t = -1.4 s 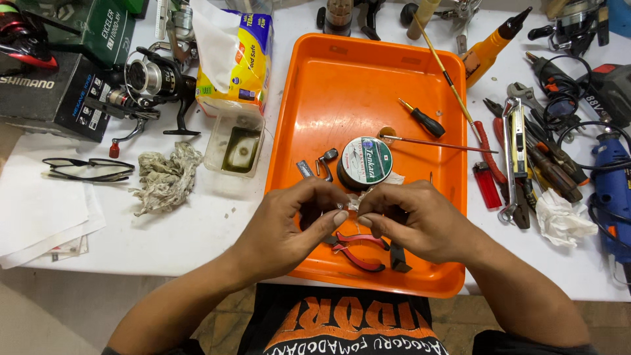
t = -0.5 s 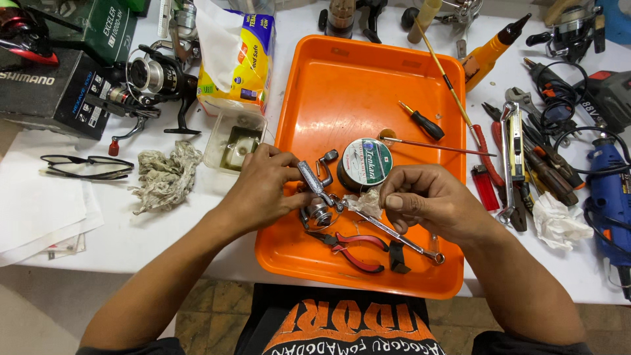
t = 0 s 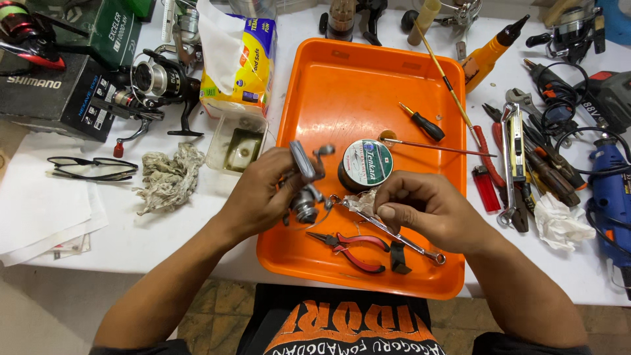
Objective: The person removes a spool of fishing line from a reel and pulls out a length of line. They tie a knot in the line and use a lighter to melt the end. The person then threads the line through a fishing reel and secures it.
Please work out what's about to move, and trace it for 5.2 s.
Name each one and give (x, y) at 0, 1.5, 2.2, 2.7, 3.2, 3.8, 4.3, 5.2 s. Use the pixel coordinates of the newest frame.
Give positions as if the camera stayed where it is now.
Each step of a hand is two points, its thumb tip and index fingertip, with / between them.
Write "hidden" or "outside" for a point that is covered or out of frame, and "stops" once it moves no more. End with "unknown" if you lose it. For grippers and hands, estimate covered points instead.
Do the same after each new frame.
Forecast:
small silver spinning reel: (305, 192) (344, 169) (349, 176) (352, 180) (352, 183) (337, 157) (337, 155) (346, 178)
left hand: (311, 176)/(311, 180) (360, 202)/(338, 154) (355, 200)/(341, 168) (361, 205)/(346, 170) (363, 209)/(353, 167) (346, 175)/(323, 155) (346, 165)/(322, 149) (369, 197)/(348, 173)
right hand: (380, 211)/(373, 212) (381, 205)/(380, 210) (380, 186)/(374, 188) (380, 187)/(377, 187) (379, 183)/(380, 184) (364, 203)/(361, 202) (361, 200)/(354, 199) (378, 185)/(377, 183)

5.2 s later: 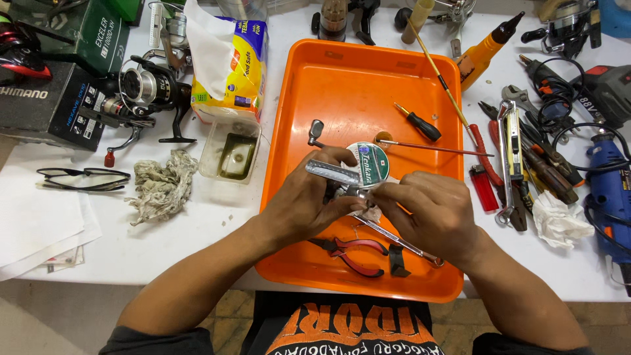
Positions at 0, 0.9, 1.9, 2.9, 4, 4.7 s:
small silver spinning reel: (341, 185) (344, 174) (339, 187) (341, 215) (346, 204) (333, 188)
left hand: (365, 204)/(343, 179) (358, 196)/(322, 169) (335, 167)/(333, 168) (338, 218)/(340, 198) (351, 216)/(335, 204) (331, 178)/(305, 183)
right hand: (375, 191)/(373, 190) (373, 185)/(369, 167) (368, 206)/(365, 195) (365, 196)/(356, 187) (374, 201)/(371, 183) (352, 210)/(352, 203)

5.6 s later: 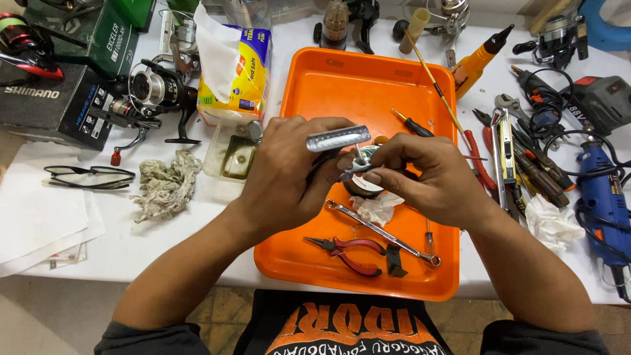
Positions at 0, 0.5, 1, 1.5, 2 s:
small silver spinning reel: (343, 158) (341, 187) (353, 124) (347, 90) (355, 83)
left hand: (346, 157)/(351, 135) (337, 176)/(335, 171) (367, 129)/(333, 111) (339, 57)/(333, 58) (348, 51)/(341, 63)
right hand: (367, 178)/(375, 174) (360, 179)/(353, 174) (383, 143)/(393, 140) (372, 151)/(378, 143) (384, 118)/(380, 120)

